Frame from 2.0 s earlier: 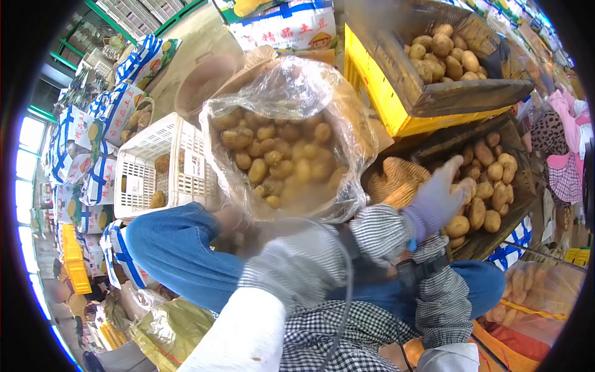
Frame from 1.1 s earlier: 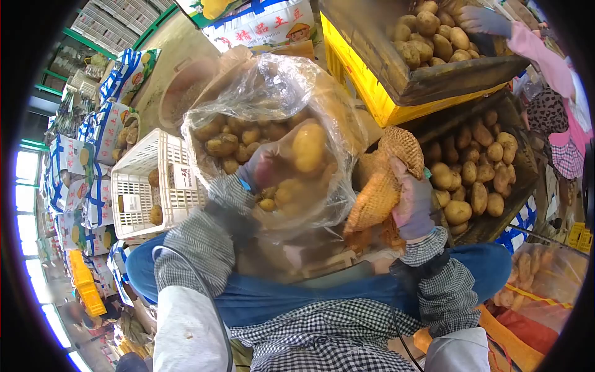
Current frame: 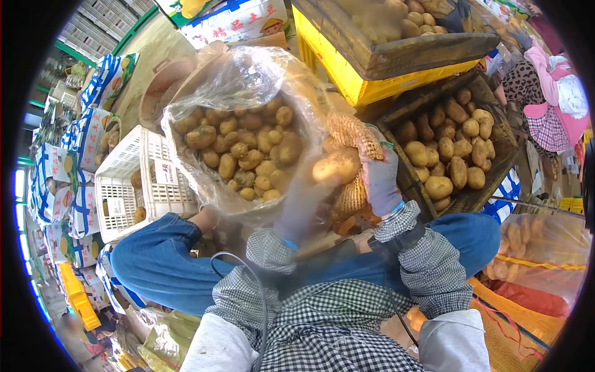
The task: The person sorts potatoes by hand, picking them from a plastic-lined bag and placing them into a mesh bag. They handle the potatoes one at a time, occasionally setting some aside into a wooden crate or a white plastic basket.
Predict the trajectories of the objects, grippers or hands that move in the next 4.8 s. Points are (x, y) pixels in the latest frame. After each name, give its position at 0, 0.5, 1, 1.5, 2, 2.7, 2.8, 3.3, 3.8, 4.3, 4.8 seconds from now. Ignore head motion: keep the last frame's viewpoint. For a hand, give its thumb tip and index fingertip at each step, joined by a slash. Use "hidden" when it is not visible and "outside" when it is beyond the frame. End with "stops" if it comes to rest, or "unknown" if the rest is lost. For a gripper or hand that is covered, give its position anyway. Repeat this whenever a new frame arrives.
orange mesh bag: (353, 167) (335, 176) (350, 173) (354, 149) (364, 166) (344, 153) (345, 156) (362, 161) (353, 165) (350, 130) (351, 172)
large oval potato: (337, 166) (319, 167) (320, 160) (408, 131) hidden hidden hidden hidden hidden hidden hidden
large oval potato: hidden hidden hidden hidden hidden (265, 143) (276, 137) (334, 158) (321, 151) hidden hidden
left hand: (341, 179)/(331, 154) (325, 175)/(313, 151) (327, 178)/(314, 149) (413, 128)/(404, 118) (279, 130)/(278, 129) (265, 150)/(265, 142) (271, 141)/(272, 131) (345, 174)/(340, 144) (330, 163)/(316, 136) (337, 171)/(341, 143) outside
right hand: (361, 142)/(361, 129) (336, 154)/(332, 142) (364, 138)/(360, 126) (380, 165)/(374, 156) (375, 164)/(390, 141) (350, 147)/(348, 139) (356, 136)/(354, 130) (377, 134)/(364, 133) (372, 133)/(369, 128) (342, 153)/(341, 139) (369, 142)/(354, 137)

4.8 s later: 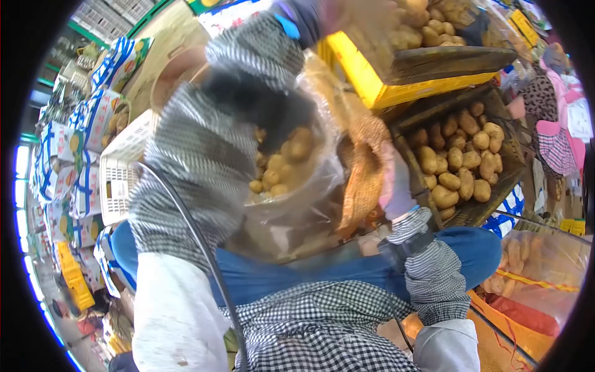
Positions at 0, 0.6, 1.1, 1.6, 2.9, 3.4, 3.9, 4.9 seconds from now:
orange mesh bag: (364, 175) (361, 161) (353, 158) (367, 165) (369, 175) (378, 172) (370, 179) (359, 178)
large oval potato: hidden hidden hidden (347, 134) (347, 146) (346, 144) (324, 144) (173, 252)
left hand: outside (254, 155)/(257, 143) (253, 158)/(257, 147) (339, 132)/(347, 124) (361, 168)/(344, 127) (362, 177)/(359, 132) (338, 169)/(321, 126) (169, 251)/(160, 247)
right hand: (385, 146)/(370, 140) (376, 150)/(373, 139) (358, 154)/(362, 135) (382, 137)/(382, 129) (376, 144)/(370, 128) (396, 141)/(386, 131) (391, 155)/(396, 136) (384, 158)/(376, 147)

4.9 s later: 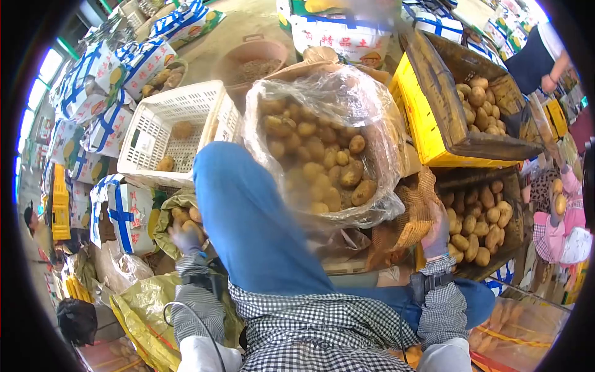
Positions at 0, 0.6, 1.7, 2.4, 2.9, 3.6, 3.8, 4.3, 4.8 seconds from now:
orange mesh bag: (409, 219) (412, 204) (411, 194) (417, 200) (422, 198) (423, 207) (424, 195) (426, 216) (433, 219)
clear plastic liner bag of potatoes: (321, 147) (321, 147) (328, 137) stops
large oval potato: hidden hidden hidden hidden hidden (412, 162) (413, 174) (415, 203) (424, 199)
left hand: (188, 227)/(178, 219) (333, 148)/(333, 140) (391, 76)/(385, 72) (343, 166)/(337, 163) (359, 132)/(357, 129) (416, 173)/(414, 157) (425, 195)/(429, 193) (422, 215)/(423, 191) (425, 211)/(430, 177)
right hand: (435, 208)/(429, 198) (427, 194)/(423, 187) (417, 196)/(416, 192) (431, 207)/(434, 196) (440, 199)/(436, 194) (442, 191)/(447, 182) (425, 201)/(439, 185) (433, 198)/(429, 190) (441, 201)/(438, 187)

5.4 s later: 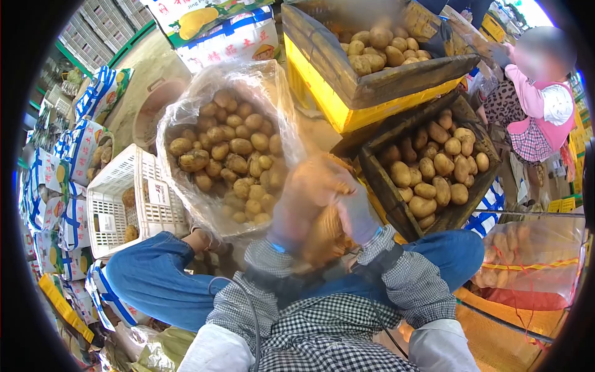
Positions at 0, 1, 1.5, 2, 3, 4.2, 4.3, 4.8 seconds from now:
orange mesh bag: (327, 214) (337, 207) (320, 189) (308, 183) (361, 167) (345, 188) (343, 194) (340, 183)
large oval potato: (307, 186) (317, 190) (357, 32) hidden hidden hidden hidden hidden
large oval potato: hidden hidden hidden hidden (335, 178) (352, 65) (363, 7) hidden
left hand: (322, 187)/(337, 167) (326, 196)/(324, 178) (296, 33)/(302, 32) (270, 142)/(262, 129) (343, 175)/(340, 161) (321, 54)/(353, 59) outside (278, 144)/(275, 142)
right hand: (322, 192)/(320, 174) (340, 171)/(340, 163) (334, 182)/(345, 154) (315, 182)/(326, 162) (368, 154)/(361, 151) (362, 168)/(357, 160) (364, 167)/(359, 161) (353, 178)/(361, 158)

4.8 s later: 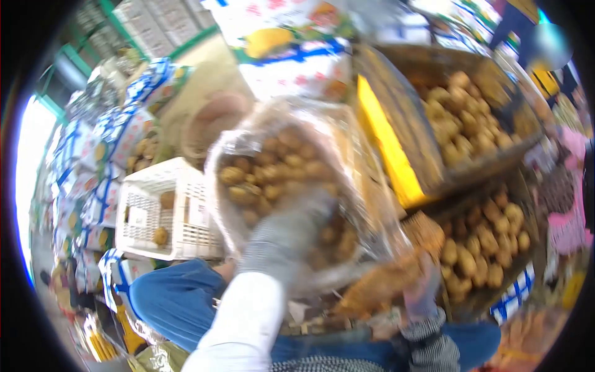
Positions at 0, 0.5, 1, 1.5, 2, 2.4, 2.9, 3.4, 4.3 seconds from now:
orange mesh bag: (395, 272) (395, 271) (395, 278) (402, 278) (383, 281) (387, 287) (389, 286) (387, 289) (378, 293)
large oval potato: hidden (331, 187) (354, 228) (385, 288) (376, 285) (351, 274) (367, 294) (341, 272) (365, 290)
left hand: (335, 196)/(332, 192) (337, 196)/(331, 173) (375, 282)/(389, 260) (399, 313)/(400, 274) (376, 281)/(389, 278) (352, 282)/(354, 253) (382, 292)/(384, 281) (363, 283)/(367, 269) (390, 301)/(396, 288)
right hand: (409, 270)/(422, 251) (414, 263)/(424, 244) (390, 281)/(408, 250) (410, 268)/(415, 251) (387, 273)/(398, 259) (405, 264)/(408, 254) (389, 274)/(394, 261) (400, 269)/(402, 260) (374, 285)/(376, 274)

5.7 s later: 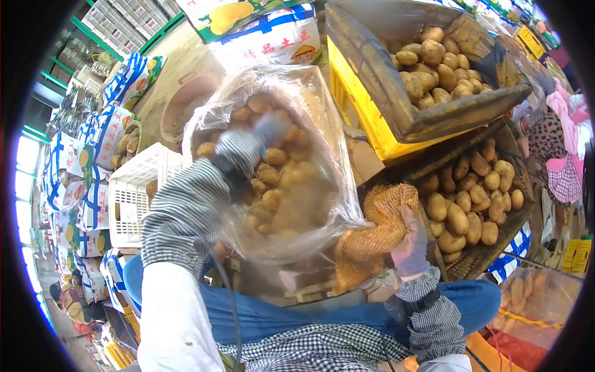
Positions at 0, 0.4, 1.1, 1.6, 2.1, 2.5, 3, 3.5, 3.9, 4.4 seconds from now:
orange mesh bag: (377, 231) (372, 220) (374, 227) (379, 239) (364, 257) (351, 261) (353, 271) (351, 251) (359, 248) (375, 232)
large oval potato: hidden hidden (310, 174) (361, 241) (341, 244) (338, 254) (324, 245) (333, 230) (364, 188) hidden
left hand: (297, 132)/(292, 131) (307, 171)/(306, 165) (306, 156)/(324, 165) (370, 248)/(374, 221) (352, 250)/(349, 222) (334, 250)/(360, 240) (343, 256)/(332, 217) (342, 245)/(321, 205) (373, 198)/(362, 146) (294, 160)/(293, 157)
right hand: (401, 229)/(406, 208) (385, 228)/(397, 203) (401, 214)/(400, 198) (394, 212)/(390, 201) (371, 232)/(369, 219) (353, 240)/(353, 223) (351, 246)/(356, 219) (340, 251)/(342, 223) (373, 218)/(372, 205) (402, 213)/(403, 203)

